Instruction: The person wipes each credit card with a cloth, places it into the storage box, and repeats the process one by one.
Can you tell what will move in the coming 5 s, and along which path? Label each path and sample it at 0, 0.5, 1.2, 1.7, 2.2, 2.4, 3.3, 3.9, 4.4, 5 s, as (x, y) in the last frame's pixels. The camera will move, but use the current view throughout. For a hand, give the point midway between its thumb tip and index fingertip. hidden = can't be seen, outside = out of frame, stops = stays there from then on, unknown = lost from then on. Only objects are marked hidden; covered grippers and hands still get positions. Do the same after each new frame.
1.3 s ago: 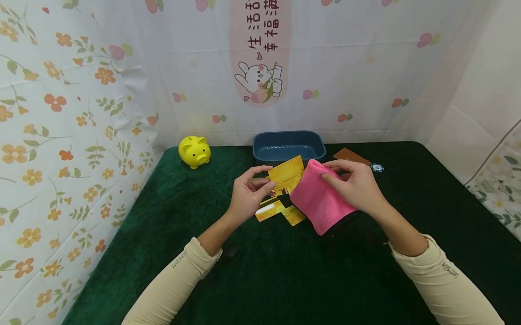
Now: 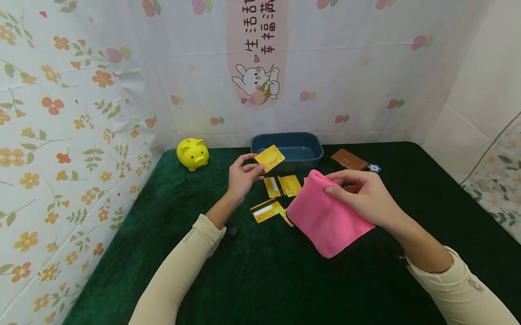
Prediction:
yellow credit card: (269, 158) (269, 150) (265, 148) (264, 156) (273, 158) stops
left hand: (263, 160) (263, 151) (260, 149) (259, 158) (260, 161) (261, 163) (266, 193) (264, 205) (263, 210) (261, 212)

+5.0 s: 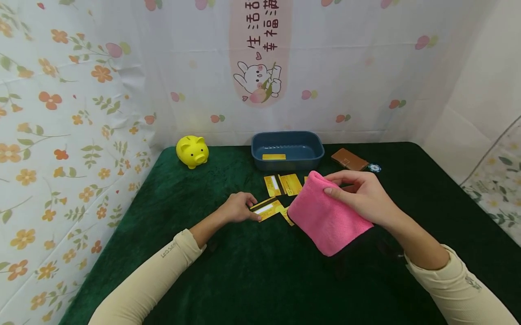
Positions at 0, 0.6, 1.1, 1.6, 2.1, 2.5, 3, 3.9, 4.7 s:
pink cloth: (327, 214) (330, 216) (330, 213) (332, 199) (326, 193) (321, 196) stops
yellow credit card: (267, 209) (268, 208) (270, 203) (275, 194) (284, 197) (290, 193) (288, 189) stops
left hand: (262, 211) (261, 210) (264, 202) (267, 192) (277, 193) (283, 190) stops
right hand: (329, 186) (332, 188) (333, 186) (340, 174) (334, 170) (327, 172) stops

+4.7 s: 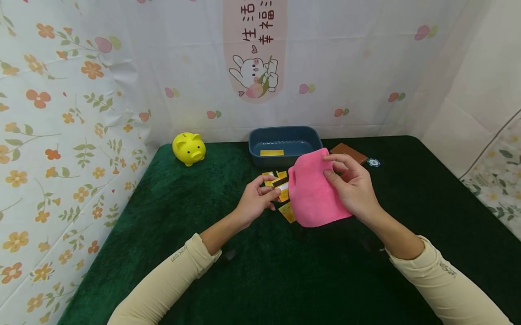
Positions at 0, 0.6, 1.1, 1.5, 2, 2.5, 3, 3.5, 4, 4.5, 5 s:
pink cloth: (318, 190) (312, 193) (308, 192) (308, 194) (307, 193) (314, 188) (316, 191) (319, 187) (332, 174) (324, 182) (325, 182)
yellow credit card: (283, 189) (281, 188) (279, 187) (278, 186) (277, 184) (280, 181) (284, 182) (286, 180) stops
right hand: (327, 165) (317, 175) (318, 170) (314, 171) (318, 167) (326, 166) (321, 171) (325, 168) (335, 160) (328, 165) (333, 163)

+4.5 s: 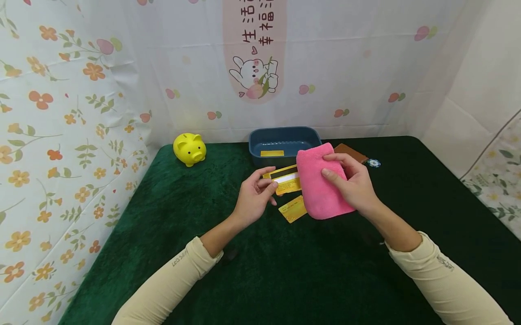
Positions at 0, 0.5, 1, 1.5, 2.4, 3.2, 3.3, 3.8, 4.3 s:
pink cloth: (323, 182) (324, 182) (323, 187) (322, 187) (328, 184) (329, 188) (325, 189) (319, 196) (314, 200)
left hand: (280, 176) (281, 175) (282, 178) (283, 177) (285, 183) (287, 183) stops
right hand: (327, 165) (333, 163) (327, 166) (323, 168) (328, 169) (325, 174) (321, 176) (313, 183) (306, 191)

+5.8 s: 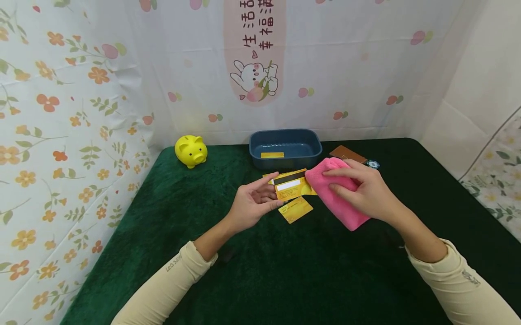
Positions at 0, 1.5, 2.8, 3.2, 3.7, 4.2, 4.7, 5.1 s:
yellow credit card: (291, 184) (291, 179) (285, 172) (285, 172) (288, 180) (287, 178) (289, 179) (291, 183)
left hand: (283, 188) (283, 185) (276, 177) (278, 178) (280, 186) (278, 181) (281, 182) (285, 184)

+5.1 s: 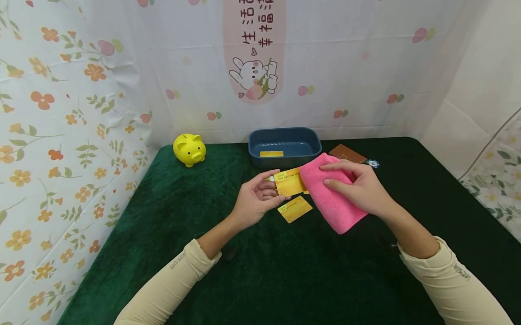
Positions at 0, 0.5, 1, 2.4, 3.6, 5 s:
pink cloth: (333, 192) (323, 196) (315, 198) (344, 199) (341, 186) (342, 203)
yellow credit card: (291, 182) (286, 186) (283, 189) (293, 180) (293, 182) (276, 146)
left hand: (284, 184) (287, 187) (287, 186) (284, 182) (284, 183) (270, 144)
right hand: (327, 175) (316, 180) (307, 183) (335, 181) (336, 170) (338, 183)

